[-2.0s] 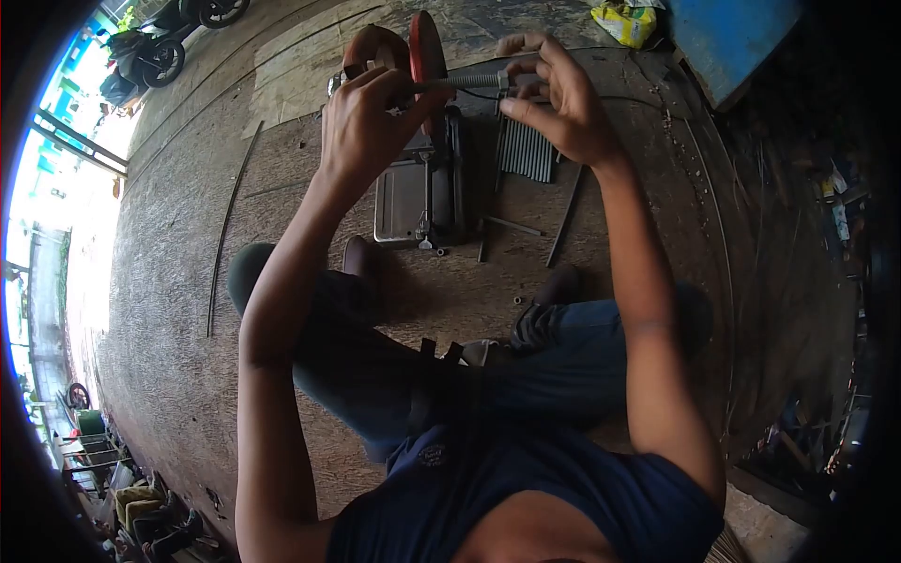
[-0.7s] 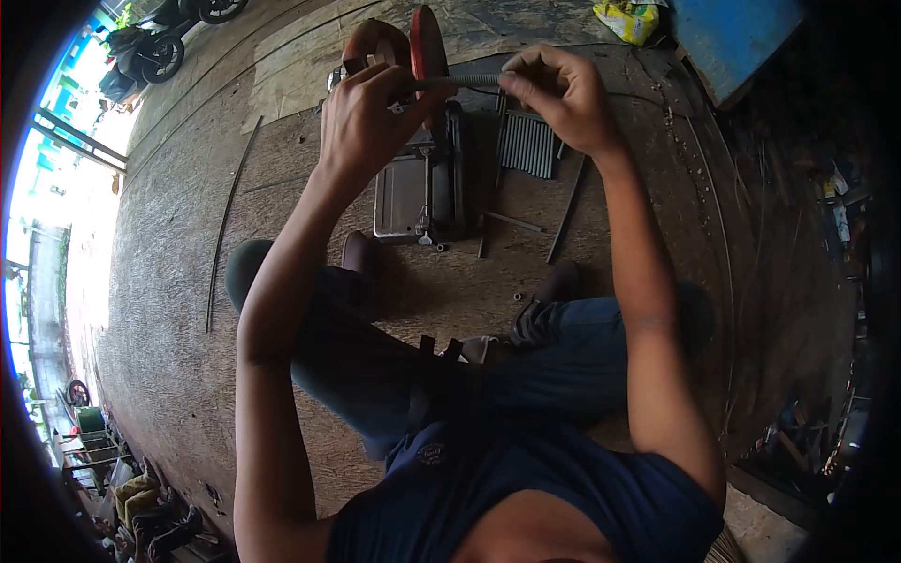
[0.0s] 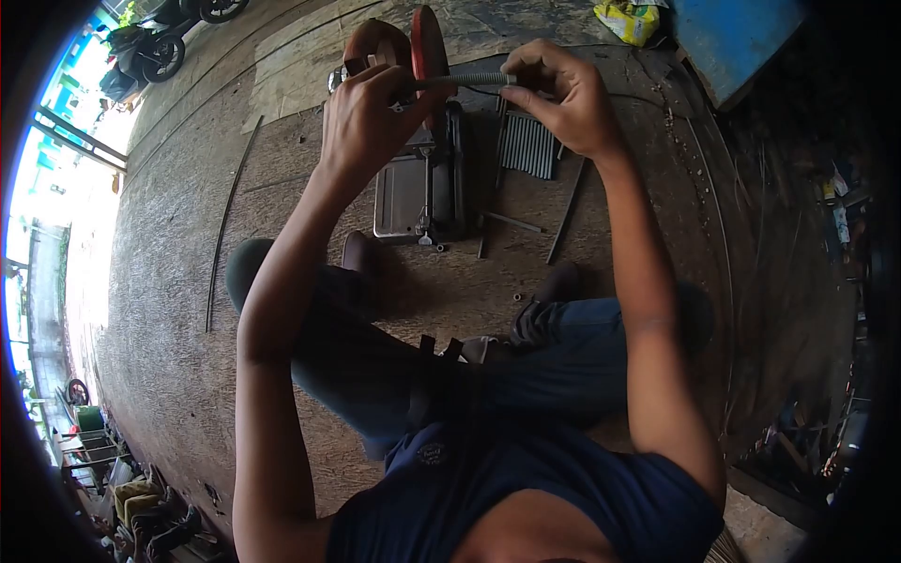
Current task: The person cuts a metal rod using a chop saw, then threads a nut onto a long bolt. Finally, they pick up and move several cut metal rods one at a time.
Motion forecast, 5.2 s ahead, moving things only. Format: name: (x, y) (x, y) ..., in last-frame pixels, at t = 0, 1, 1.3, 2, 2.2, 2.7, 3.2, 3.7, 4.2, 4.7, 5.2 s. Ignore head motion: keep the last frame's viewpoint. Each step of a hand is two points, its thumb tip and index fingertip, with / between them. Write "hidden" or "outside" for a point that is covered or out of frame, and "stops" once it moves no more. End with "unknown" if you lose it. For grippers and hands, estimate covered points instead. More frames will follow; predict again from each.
short threaded metal rod: (425, 82) (423, 84) (423, 80) (420, 84) (420, 82) (421, 47) (358, 46) (390, 49) (402, 55) (407, 61) (409, 67)
steel hex nut: (508, 80) (504, 82) (508, 76) (505, 84) (505, 79) (519, 78) (475, 82) (504, 54) (510, 52) (508, 67) (513, 82)
left hand: (436, 97)/(421, 90) (431, 98)/(417, 92) (430, 96)/(416, 90) (429, 98)/(413, 93) (428, 97)/(413, 89) (416, 67)/(417, 72) (353, 41)/(386, 36) (380, 44)/(400, 43) (393, 47)/(415, 55) (396, 57)/(411, 58) (408, 62)/(417, 67)
right hand: (504, 93)/(502, 70) (506, 84)/(503, 75) (506, 79)/(498, 66) (503, 94)/(499, 79) (507, 85)/(505, 68) (519, 76)/(515, 69) (478, 96)/(475, 84) (509, 68)/(510, 45) (512, 64)/(513, 45) (507, 62)/(503, 82) (515, 57)/(520, 103)

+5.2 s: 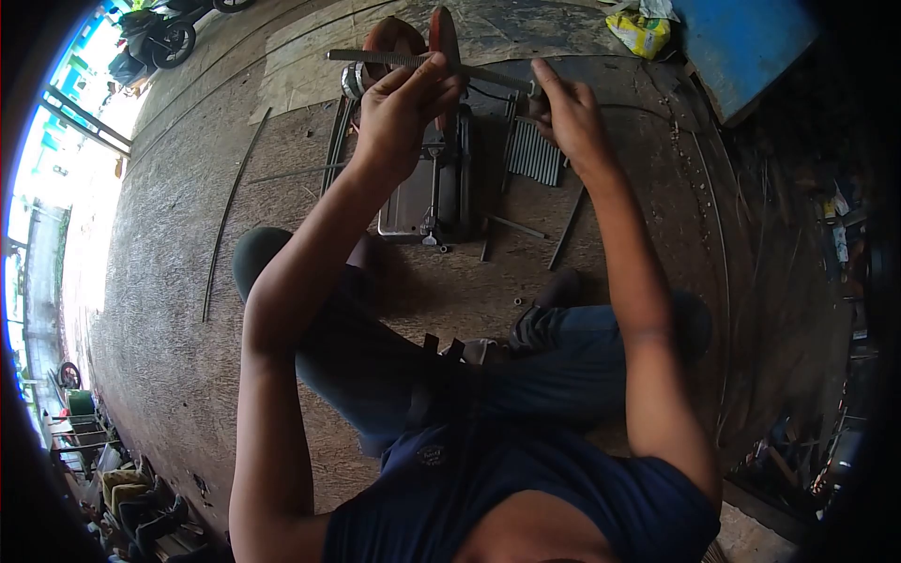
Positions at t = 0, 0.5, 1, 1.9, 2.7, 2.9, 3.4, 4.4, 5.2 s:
short threaded metal rod: (434, 66) (441, 67) (439, 66) (441, 69) (432, 47) (427, 46) (421, 48) (491, 107) (518, 57)
steel hex nut: (534, 89) (538, 79) (532, 75) (528, 80) (517, 69) (513, 62) (501, 71) (511, 119) hidden
left hand: (433, 61)/(441, 67) (430, 60)/(443, 60) (427, 59)/(438, 56) (432, 62)/(440, 63) (426, 44)/(436, 46) (424, 43)/(433, 43) (421, 44)/(429, 45) (478, 125)/(476, 113) (346, 38)/(411, 39)
right hand: (537, 64)/(539, 109) (531, 75)/(535, 111) (537, 73)/(543, 34) (547, 64)/(530, 66) (521, 77)/(514, 70) (524, 60)/(512, 53) (514, 55)/(505, 61) (512, 123)/(492, 109) (572, 60)/(561, 57)

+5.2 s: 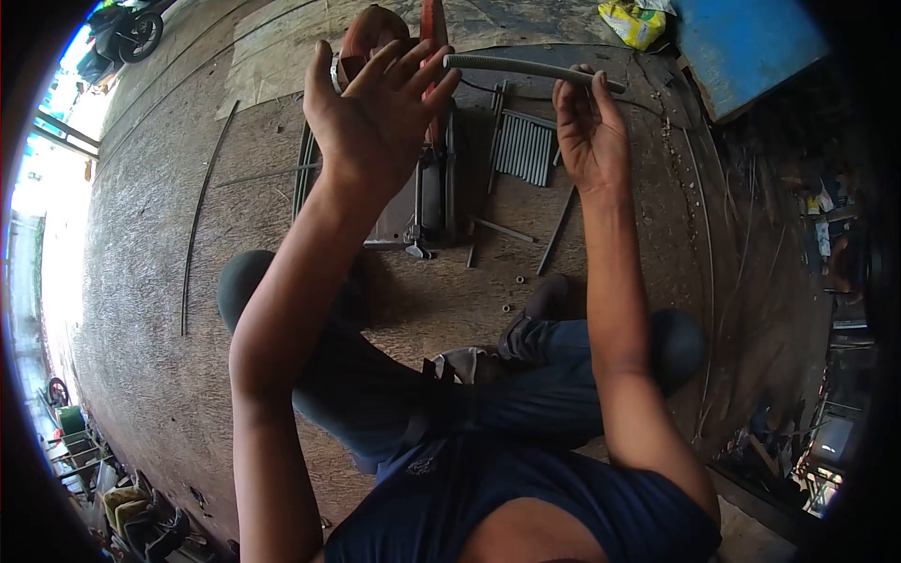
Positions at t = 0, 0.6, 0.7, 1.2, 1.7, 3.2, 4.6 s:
short threaded metal rod: (535, 69) (551, 99) (551, 98) (518, 94) (599, 115) (551, 162) (551, 160)
left hand: (321, 46)/(406, 41) (470, 68)/(463, 50) (487, 88)/(477, 67) (495, 138)/(489, 129) (397, 30)/(376, 21) (338, 34)/(341, 23) outside
right hand: (601, 81)/(587, 74) (565, 79)/(568, 75) (573, 77)/(572, 74) (533, 97)/(526, 94) (605, 109)/(602, 105) (554, 153)/(557, 154) (562, 167)/(566, 167)

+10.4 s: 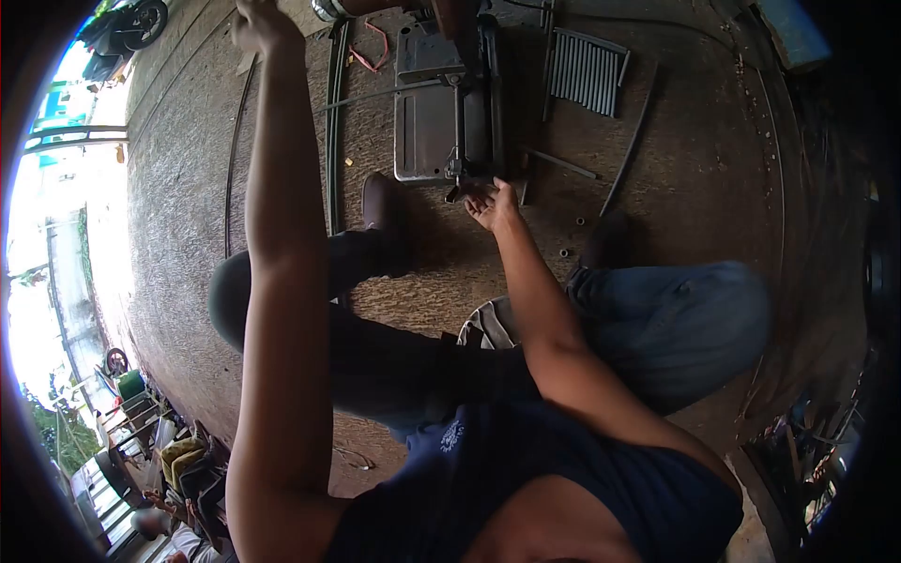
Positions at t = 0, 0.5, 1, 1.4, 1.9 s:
long threaded metal rod: (360, 99) (364, 102) (404, 95) (412, 93) (426, 90)
left hand: outside (355, 103)/(356, 105) (369, 131)/(371, 120) (356, 95)/(361, 97) (361, 97)/(363, 100)
right hand: (492, 181)/(481, 185) (501, 182)/(494, 182) (504, 179)/(494, 180) (514, 174)/(508, 174) (526, 121)/(526, 119)

